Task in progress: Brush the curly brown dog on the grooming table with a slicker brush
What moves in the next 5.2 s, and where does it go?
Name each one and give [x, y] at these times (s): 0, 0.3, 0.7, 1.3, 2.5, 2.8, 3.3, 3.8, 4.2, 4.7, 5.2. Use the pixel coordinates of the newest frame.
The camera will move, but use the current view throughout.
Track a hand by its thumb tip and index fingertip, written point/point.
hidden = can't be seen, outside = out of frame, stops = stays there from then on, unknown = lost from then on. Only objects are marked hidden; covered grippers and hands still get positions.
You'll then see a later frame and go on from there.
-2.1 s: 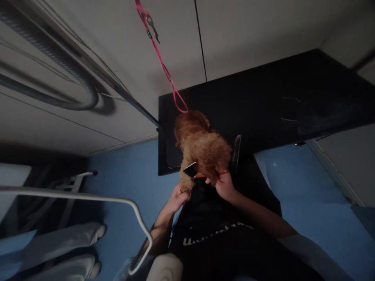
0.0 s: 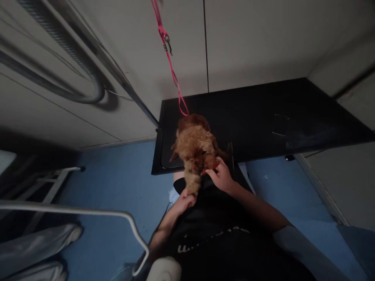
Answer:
orange-handled slicker brush: [206, 170] [209, 166] [199, 172] [215, 167] [214, 172] [223, 163] [229, 172] [203, 189] [209, 167] [211, 171] [212, 171]
curly brown dog: [195, 144] [197, 144] [200, 141] [202, 141] [201, 140] [201, 138] [199, 139] [193, 143] [192, 144] [193, 143] [198, 141]
left hand: [195, 199]/[194, 197] [196, 199]/[195, 195] [202, 194]/[204, 179] [191, 182]/[202, 189] [195, 168]/[205, 165] [198, 168]/[207, 166] [206, 167]/[207, 165] [205, 168]/[201, 166] [199, 173]/[198, 182] [199, 176]/[196, 184] [202, 179]/[199, 186]
right hand: [208, 171]/[209, 170] [206, 169]/[207, 168] [205, 167]/[206, 167] [217, 166]/[217, 166] [221, 166]/[221, 165] [224, 162]/[224, 161] [222, 161]/[222, 165] [202, 193]/[203, 192] [214, 163]/[212, 166] [216, 169]/[216, 169] [218, 167]/[218, 167]

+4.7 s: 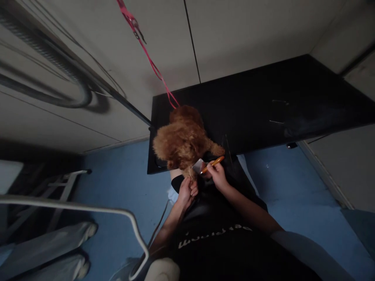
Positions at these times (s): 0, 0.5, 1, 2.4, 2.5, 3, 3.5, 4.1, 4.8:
orange-handled slicker brush: [205, 167] [206, 167] [211, 162] [213, 166] [209, 170] [209, 179] [211, 178] [218, 173] [209, 175]
curly brown dog: [184, 140] [190, 137] [190, 139] [198, 139] [201, 138] [201, 139] [202, 138] [200, 139] [195, 135]
left hand: [192, 174]/[191, 182] [195, 177]/[194, 183] [194, 180]/[193, 184] [199, 180]/[200, 183] [199, 180]/[199, 183] [199, 179]/[202, 188] [198, 174]/[202, 184] [198, 169]/[204, 174] [197, 172]/[199, 180]
right hand: [210, 165]/[211, 165] [211, 163]/[212, 163] [204, 168]/[206, 167] [212, 168]/[214, 165] [210, 170]/[211, 168] [217, 171]/[217, 171] [219, 170]/[219, 171] [222, 171]/[223, 172] [216, 166]/[217, 168]

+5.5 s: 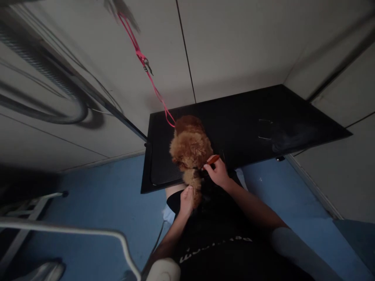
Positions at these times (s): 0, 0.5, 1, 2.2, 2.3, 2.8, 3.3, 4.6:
orange-handled slicker brush: [206, 165] [207, 169] [212, 179] [188, 122] [186, 126] [181, 131] [187, 138] [189, 167]
curly brown dog: [190, 145] [189, 148] [188, 149] [173, 139] [171, 139] [168, 132] [174, 132] [182, 142]
left hand: [194, 185]/[195, 192] [192, 186]/[194, 187] [191, 185]/[194, 190] [169, 150]/[162, 142] [167, 155]/[162, 151] [183, 160]/[179, 165] [181, 171]/[182, 172] [185, 175]/[184, 170]
right hand: [205, 168]/[206, 166] [206, 171]/[207, 170] [214, 179]/[215, 180] [188, 121]/[189, 125] [186, 126]/[187, 129] [181, 133]/[181, 135] [189, 138]/[190, 140] [194, 150]/[196, 153]

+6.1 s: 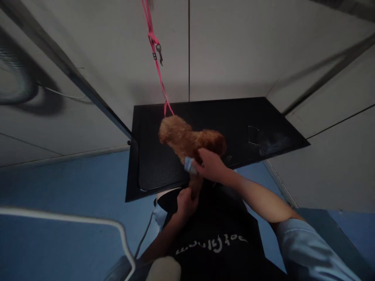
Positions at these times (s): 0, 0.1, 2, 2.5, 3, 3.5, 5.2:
orange-handled slicker brush: [192, 165] [193, 163] [203, 167] [193, 194] [201, 170] [199, 175] [190, 205]
curly brown dog: [191, 143] [190, 144] [178, 154] [179, 157] [180, 157] [182, 157] [178, 160]
left hand: [194, 192]/[192, 198] [195, 193]/[193, 199] [195, 204]/[191, 205] [189, 206]/[188, 199] unknown
right hand: [194, 158]/[196, 157] [192, 157]/[194, 156] [207, 165]/[207, 162] [199, 174]/[198, 177] [210, 168]/[208, 169] [207, 172]/[206, 173] [189, 192]/[189, 193]

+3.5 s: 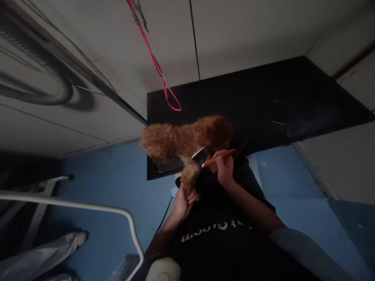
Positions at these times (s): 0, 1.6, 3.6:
orange-handled slicker brush: [206, 159] [196, 187] [206, 186]
left hand: [186, 180]/[192, 191] [196, 180]/[194, 180] [199, 149]/[209, 148]
right hand: [214, 156]/[214, 157] [195, 175]/[196, 176] [209, 162]/[209, 161]

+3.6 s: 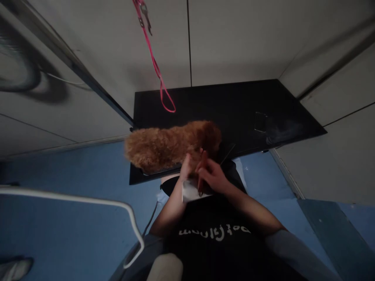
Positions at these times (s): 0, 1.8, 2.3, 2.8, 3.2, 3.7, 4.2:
orange-handled slicker brush: [198, 187] [189, 156] [221, 141] [181, 145] [178, 143] [183, 151] [169, 154]
curly brown dog: [175, 146] [185, 141] [184, 135] [181, 131] [178, 126] [186, 137] [198, 181]
left hand: [190, 152]/[200, 151] [192, 167]/[195, 169] [187, 159]/[184, 160] unknown
right hand: [201, 163]/[201, 162] [197, 143]/[199, 143] [226, 142]/[226, 145] [188, 163]/[182, 162] [177, 157]/[173, 151] [173, 160]/[168, 158] [169, 165]/[168, 167]

